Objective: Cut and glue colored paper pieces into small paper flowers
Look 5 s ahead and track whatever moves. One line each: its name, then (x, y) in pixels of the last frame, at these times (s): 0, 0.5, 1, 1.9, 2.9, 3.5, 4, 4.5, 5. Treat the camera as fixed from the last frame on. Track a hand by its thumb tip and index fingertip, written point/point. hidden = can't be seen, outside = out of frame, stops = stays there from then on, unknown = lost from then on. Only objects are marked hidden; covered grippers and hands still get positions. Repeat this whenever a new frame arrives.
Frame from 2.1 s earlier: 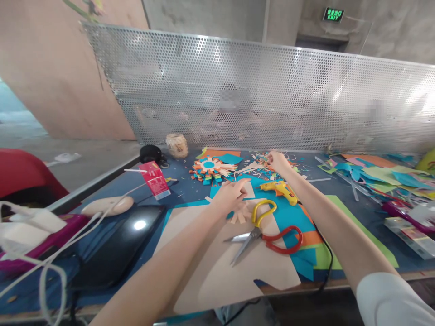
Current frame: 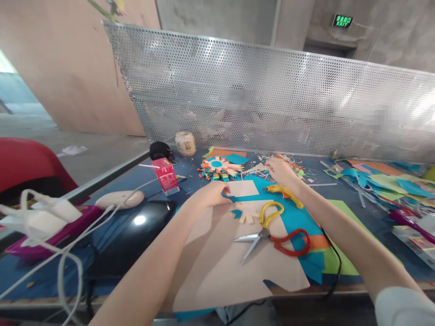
red and yellow handled scissors: (265, 235) (265, 235) (264, 233) (284, 191) (291, 193) (292, 192) (283, 202) (282, 207) (282, 206)
small blue paper piece: (226, 195) (231, 196) (236, 187) (237, 182) (266, 199) (269, 200) (250, 175) stops
left hand: (230, 202)/(229, 196) (230, 195)/(231, 191) (238, 187)/(239, 183) (244, 184)/(238, 179) (267, 194)/(261, 194) (268, 202)/(263, 204) (256, 184)/(251, 185) stops
right hand: (262, 171)/(263, 165) (267, 203)/(263, 202) (283, 228)/(267, 216) (287, 193)/(278, 198) (271, 207)/(278, 205) (272, 207)/(279, 203) (274, 217)/(280, 212) (274, 222)/(281, 218) (275, 223)/(281, 219)

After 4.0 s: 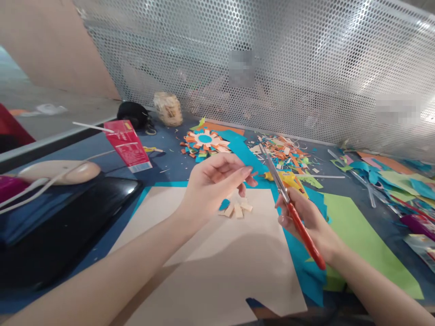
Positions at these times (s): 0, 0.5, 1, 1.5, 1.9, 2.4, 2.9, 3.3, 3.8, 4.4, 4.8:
red and yellow handled scissors: (287, 199) (284, 204) (284, 204) (284, 205) (284, 207) (285, 202) (285, 208) (284, 205) stops
right hand: (272, 217)/(280, 210) (271, 223)/(279, 218) (271, 224)/(280, 219) (272, 223)/(282, 218) (271, 226)/(278, 219) (272, 217)/(292, 214) (270, 224)/(287, 219) (278, 228)/(277, 226) (274, 224)/(277, 224) (275, 224)/(280, 228) (273, 222)/(286, 228)

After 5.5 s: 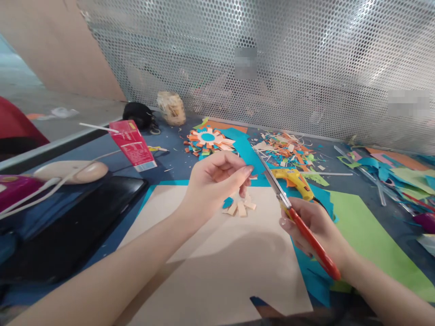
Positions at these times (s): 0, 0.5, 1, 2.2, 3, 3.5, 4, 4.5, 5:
red and yellow handled scissors: (285, 202) (312, 175) (282, 197) stops
right hand: (272, 222)/(291, 227) (306, 183)/(297, 190) (279, 219)/(280, 220) (274, 223)/(280, 224) (273, 221)/(283, 225) (274, 222)/(284, 225) (270, 219)/(291, 226) (270, 220)/(291, 226) (271, 221)/(287, 225)

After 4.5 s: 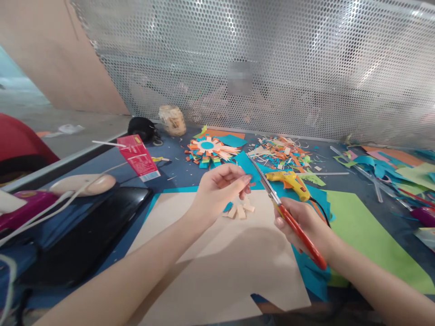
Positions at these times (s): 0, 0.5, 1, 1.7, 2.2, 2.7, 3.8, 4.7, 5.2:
red and yellow handled scissors: (277, 200) (276, 201) (275, 202) (275, 203) (277, 198) (287, 187) (303, 196) (283, 206) (285, 207)
small blue paper piece: (246, 166) (245, 167) (245, 168) (247, 170) (249, 171) (258, 180) (272, 200) (236, 163) (240, 167)
left hand: (250, 178)/(244, 183) (250, 179)/(244, 183) (245, 172)/(242, 187) (247, 175)/(246, 189) (250, 176)/(248, 193) (258, 179)/(254, 194) (270, 207)/(265, 213) (244, 179)/(237, 184) (248, 183)/(238, 188)
right hand: (266, 220)/(286, 224) (266, 221)/(283, 224) (267, 222)/(282, 226) (266, 223)/(282, 227) (265, 214)/(283, 223) (275, 198)/(280, 205) (274, 213)/(283, 204) (269, 227)/(279, 221) (270, 225)/(278, 221)

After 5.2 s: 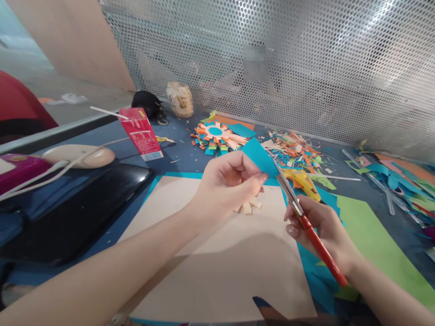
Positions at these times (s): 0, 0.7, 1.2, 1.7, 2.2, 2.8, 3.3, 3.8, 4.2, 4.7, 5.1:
left hand: (267, 178)/(255, 182) (269, 178)/(255, 182) (263, 177)/(251, 182) (266, 180)/(254, 184) (267, 179)/(253, 184) (263, 178)/(253, 182) (262, 172)/(252, 183) (265, 170)/(258, 188) (266, 170)/(258, 188) (270, 177)/(260, 192) (267, 174)/(259, 192)
right hand: (280, 226)/(288, 222) (279, 228)/(292, 225) (279, 228)/(291, 224) (279, 229)/(291, 225) (280, 228)/(293, 225) (279, 227)/(297, 227) (280, 227)/(299, 228) stops

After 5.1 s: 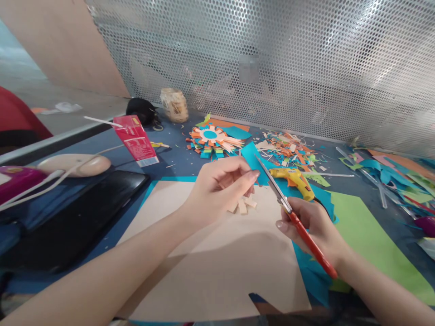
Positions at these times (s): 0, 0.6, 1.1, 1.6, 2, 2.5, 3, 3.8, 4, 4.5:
small blue paper piece: (254, 161) (255, 164) (257, 167) (259, 169) (258, 172) (253, 173) (255, 167) (254, 161) (254, 157) (253, 158)
left hand: (257, 174)/(249, 191) (259, 178)/(252, 194) (254, 167)/(250, 181) (253, 169)/(251, 184) (253, 168)/(249, 185) (249, 171)/(243, 181) (252, 176)/(242, 186) (248, 161)/(245, 172) (246, 155)/(244, 161) (246, 156)/(244, 162)
right hand: (271, 224)/(293, 227) (273, 222)/(294, 227) (273, 223)/(293, 227) (274, 223)/(294, 226) (275, 223)/(296, 225) (274, 226)/(296, 228) (275, 218)/(298, 223) (275, 219)/(299, 224) (274, 218)/(299, 224) (278, 216)/(296, 222)

